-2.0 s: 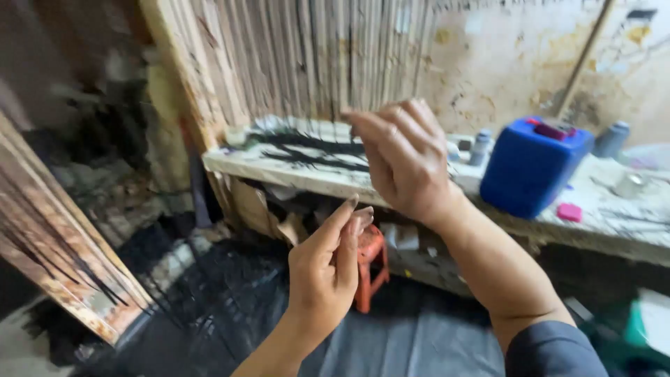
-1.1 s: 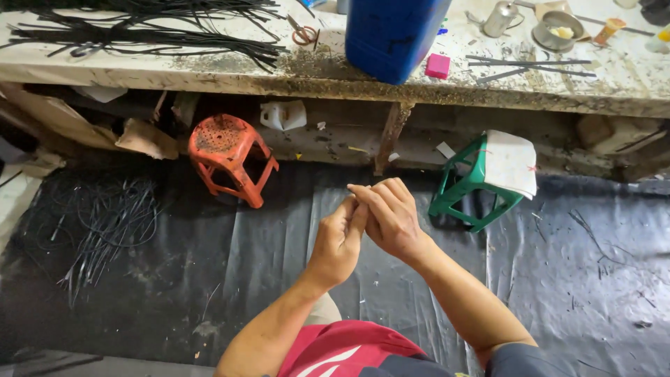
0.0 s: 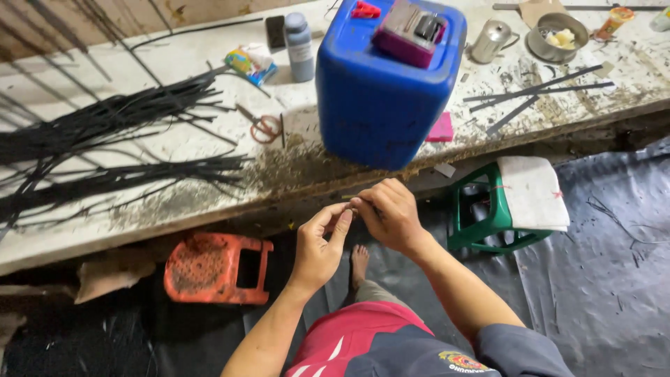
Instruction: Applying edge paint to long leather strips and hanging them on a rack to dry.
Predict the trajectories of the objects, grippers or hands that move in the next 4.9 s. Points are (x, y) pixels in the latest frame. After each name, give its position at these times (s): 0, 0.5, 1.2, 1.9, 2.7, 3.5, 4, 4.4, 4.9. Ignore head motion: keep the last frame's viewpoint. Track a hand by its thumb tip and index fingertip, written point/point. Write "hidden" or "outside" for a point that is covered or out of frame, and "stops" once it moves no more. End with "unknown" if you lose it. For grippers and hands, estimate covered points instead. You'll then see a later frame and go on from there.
small metal blade: (351, 197) (462, 68) hidden hidden (459, 22) (472, 16) (474, 23) (492, 31) (481, 32)
blue plastic jerrycan: (387, 84) (387, 84) (386, 86) (387, 79) (382, 66) stops
left hand: (348, 211)/(355, 205) (377, 71)/(378, 60) (346, 22)/(338, 11) (346, 21)/(341, 6) (385, 52)/outside (385, 49)/outside (395, 55)/(408, 0) (400, 59)/(408, 5) (405, 65)/(407, 11)
right hand: (356, 198)/(358, 200) (445, 54)/(444, 56) (479, 1)/(462, 0) (475, 8)/(462, 6) (463, 24)/(465, 19) (477, 15)/(478, 14) (473, 28)/(475, 25) (499, 32)/(498, 31) (481, 34)/(482, 34)

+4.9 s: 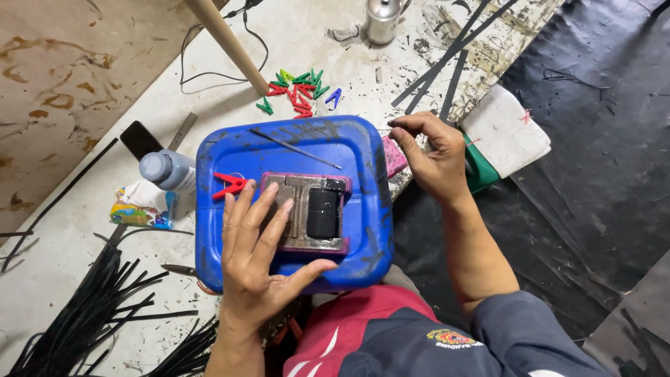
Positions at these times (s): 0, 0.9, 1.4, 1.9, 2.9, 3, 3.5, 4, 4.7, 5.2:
small metal blade: (392, 126) (383, 66) (378, 72) (374, 78) (388, 206) (367, 221) (323, 255) (312, 266) (347, 243) (308, 205)
right hand: (394, 129)/(395, 127) (382, 74)/(381, 74) (372, 77)/(380, 73) (373, 76)/(379, 75) (401, 203)/(402, 200) (381, 220)/(382, 219) (344, 249)/(342, 243) (332, 255)/(330, 256) (352, 246)/(353, 218) (315, 205)/(311, 199)

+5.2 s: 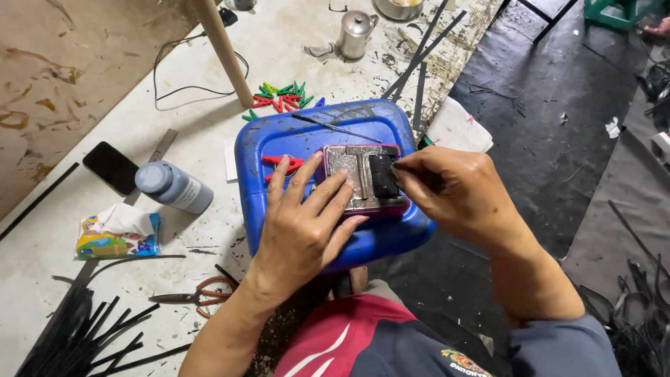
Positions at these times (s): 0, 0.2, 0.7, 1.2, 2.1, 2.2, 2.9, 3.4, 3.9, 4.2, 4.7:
small metal blade: (394, 170) (383, 166) (376, 162) (374, 164) (375, 159) (373, 159) (374, 179) (375, 183) (389, 181) (393, 177) (416, 165)
right hand: (402, 168)/(396, 163) (390, 169)/(389, 167) (382, 167)/(386, 164) (379, 172)/(388, 168) (389, 164)/(392, 167) (387, 163)/(389, 167) (387, 183)/(390, 185) (389, 187)/(393, 191) (402, 188)/(401, 174) (422, 182)/(409, 172) (431, 175)/(430, 169)

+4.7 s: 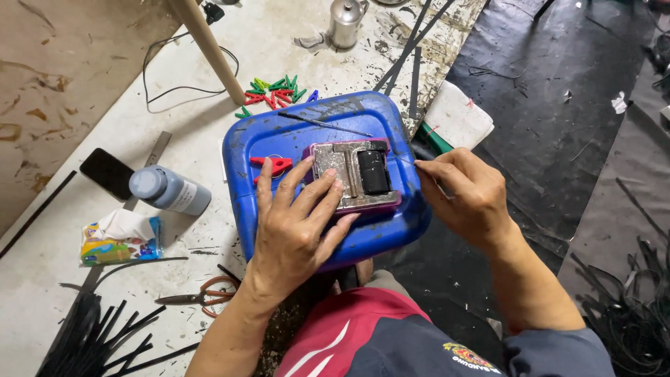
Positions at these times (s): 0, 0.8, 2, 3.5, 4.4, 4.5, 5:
small metal blade: (404, 160) (404, 168) (354, 101) (355, 124) stops
left hand: (354, 213)/(341, 186) (356, 213)/(343, 186) (356, 215)/(341, 189) (189, 330)/(203, 351) outside outside outside
right hand: (422, 169)/(420, 162) (418, 176)/(409, 172) (358, 109)/(365, 106) (253, 368)/(254, 369) outside outside outside

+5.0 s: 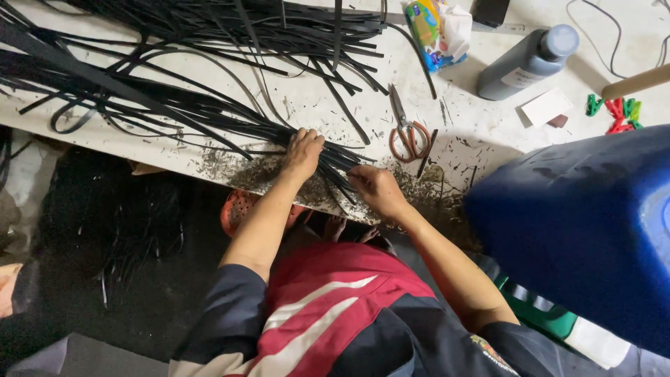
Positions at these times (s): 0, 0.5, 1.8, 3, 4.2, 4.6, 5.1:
long black leather strip: (337, 171) (375, 152) (503, 226) (497, 218) (533, 209) (518, 217) (543, 254)
left hand: (322, 149)/(319, 147) (350, 155)/(354, 152) (482, 218)/(487, 210) (480, 226)/(477, 220) (517, 220)/(525, 221) (539, 203)/(530, 204) (535, 251)/(558, 253)
right hand: (348, 180)/(347, 175) (381, 157)/(396, 143) (518, 240)/(529, 236) (521, 221)/(522, 224) (624, 308)/(560, 211) (508, 246)/(500, 243) (539, 257)/(534, 247)

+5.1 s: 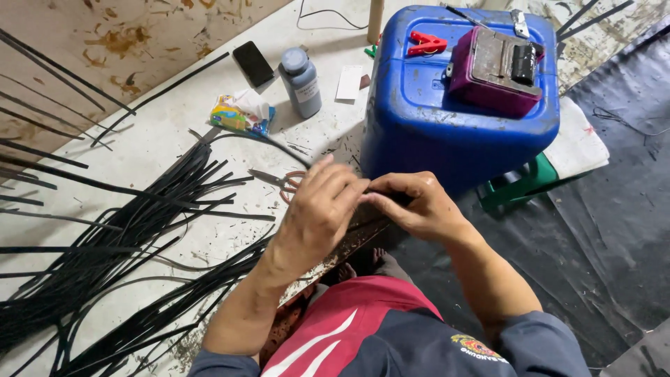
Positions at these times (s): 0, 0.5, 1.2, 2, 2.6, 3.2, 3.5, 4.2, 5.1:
long black leather strip: (366, 192) (381, 171) (385, 156) (475, 90) (523, 37) (504, 49) (502, 52) (517, 57) (527, 60)
left hand: (362, 195)/(370, 183) (365, 176)/(370, 168) (380, 162)/(386, 150) (448, 99)/(456, 79) (489, 38)/(488, 34) (483, 51)/(496, 44) (485, 54)/(489, 51) (494, 56)/(498, 55) (495, 59)/(496, 65)
right hand: (365, 196)/(359, 193) (399, 171)/(390, 171) (398, 156)/(394, 149) (508, 96)/(506, 89) (559, 47)/(555, 38) (527, 47)/(520, 47) (519, 51)/(521, 52) (542, 56)/(541, 62) (556, 57)/(556, 65)

